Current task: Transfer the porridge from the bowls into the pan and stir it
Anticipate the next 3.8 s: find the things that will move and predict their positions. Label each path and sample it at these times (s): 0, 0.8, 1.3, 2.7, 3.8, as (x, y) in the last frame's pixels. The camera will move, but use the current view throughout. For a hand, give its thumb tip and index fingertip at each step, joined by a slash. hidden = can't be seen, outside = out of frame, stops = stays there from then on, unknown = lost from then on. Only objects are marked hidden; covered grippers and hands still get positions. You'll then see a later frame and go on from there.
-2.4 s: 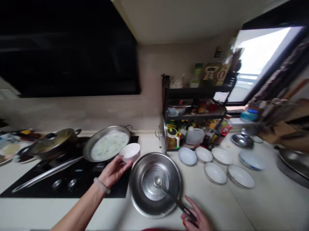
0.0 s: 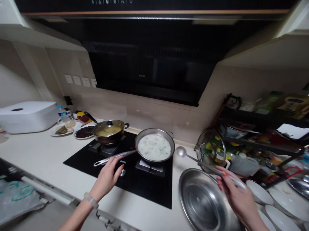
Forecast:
metal ladle: hidden (168, 144) (160, 150) (167, 157) (169, 142)
large steel basin: (209, 204) (209, 204) (209, 204) (192, 191) (191, 188)
left hand: (123, 166)/(124, 158) (117, 161)/(120, 155) (169, 195)/(167, 194) (172, 181)/(168, 184) (142, 190)/(140, 197)

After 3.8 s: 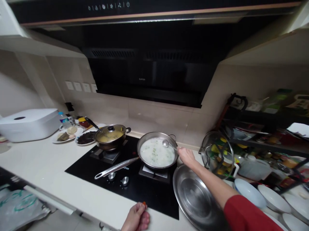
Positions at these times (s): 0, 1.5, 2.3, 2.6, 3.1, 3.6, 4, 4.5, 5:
metal ladle: (173, 146) (173, 157) (175, 158) (175, 159) (202, 180) (210, 201) (202, 174) (174, 160) (176, 160)
left hand: (146, 199)/(145, 208) (132, 167)/(133, 162) (129, 161)/(131, 160) stops
right hand: (181, 152)/(178, 151) (182, 161)/(181, 163) (185, 162)/(184, 165) (185, 163)/(186, 167) (216, 189)/(213, 191) (237, 226)/(222, 212) (216, 186)/(212, 183) (182, 165)/(181, 166) (185, 165)/(184, 168)

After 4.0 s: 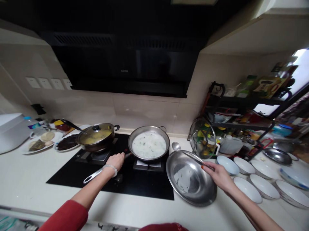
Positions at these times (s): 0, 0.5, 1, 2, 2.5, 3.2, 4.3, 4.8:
metal ladle: (191, 157) (166, 149) (167, 149) (197, 178) (191, 158) (165, 149) (182, 155) (199, 175)
right hand: (202, 165)/(199, 164) (173, 153)/(173, 154) (176, 153)/(175, 155) (212, 187)/(207, 184) (203, 168)/(201, 166) (172, 152)/(172, 155) (192, 159)/(190, 161) (215, 189)/(208, 184)

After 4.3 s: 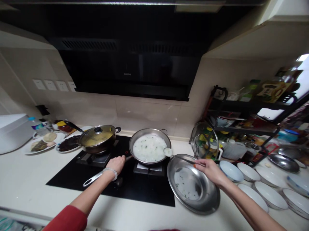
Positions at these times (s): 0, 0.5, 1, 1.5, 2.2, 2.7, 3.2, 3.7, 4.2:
metal ladle: (184, 159) (202, 181) (187, 155) (164, 155) (168, 155) (176, 155) (201, 178) (207, 180) (180, 153)
right hand: (194, 164)/(192, 166) (218, 196)/(211, 191) (198, 164)/(196, 161) (172, 159)/(170, 159) (176, 158)/(177, 161) (186, 159)/(186, 162) (217, 187)/(214, 187) (224, 196)/(218, 190) (190, 159)/(187, 157)

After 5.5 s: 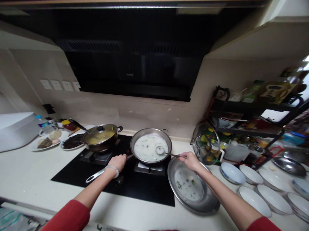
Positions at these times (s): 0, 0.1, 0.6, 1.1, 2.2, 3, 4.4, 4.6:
metal ladle: (170, 154) (171, 154) (191, 165) (202, 181) (166, 155) (170, 153) (201, 180) (202, 177)
right hand: (179, 158)/(180, 161) (180, 158)/(180, 161) (203, 172)/(201, 173) (223, 201)/(212, 191) (174, 157)/(173, 160) (179, 158)/(177, 158) (219, 196)/(210, 189) (220, 195)/(213, 187)

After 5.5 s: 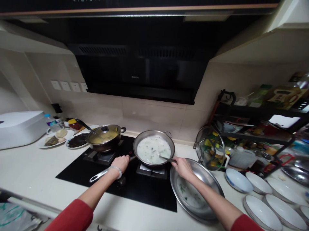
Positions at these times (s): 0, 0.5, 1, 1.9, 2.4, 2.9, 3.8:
metal ladle: (166, 158) (170, 157) (171, 157) (198, 171) (204, 181) (172, 157) (168, 158)
right hand: (174, 162)/(172, 162) (179, 161)/(178, 164) (179, 162)/(178, 165) (210, 179)/(208, 179) (224, 202)/(215, 192) (184, 165)/(181, 162) (177, 162)/(177, 164)

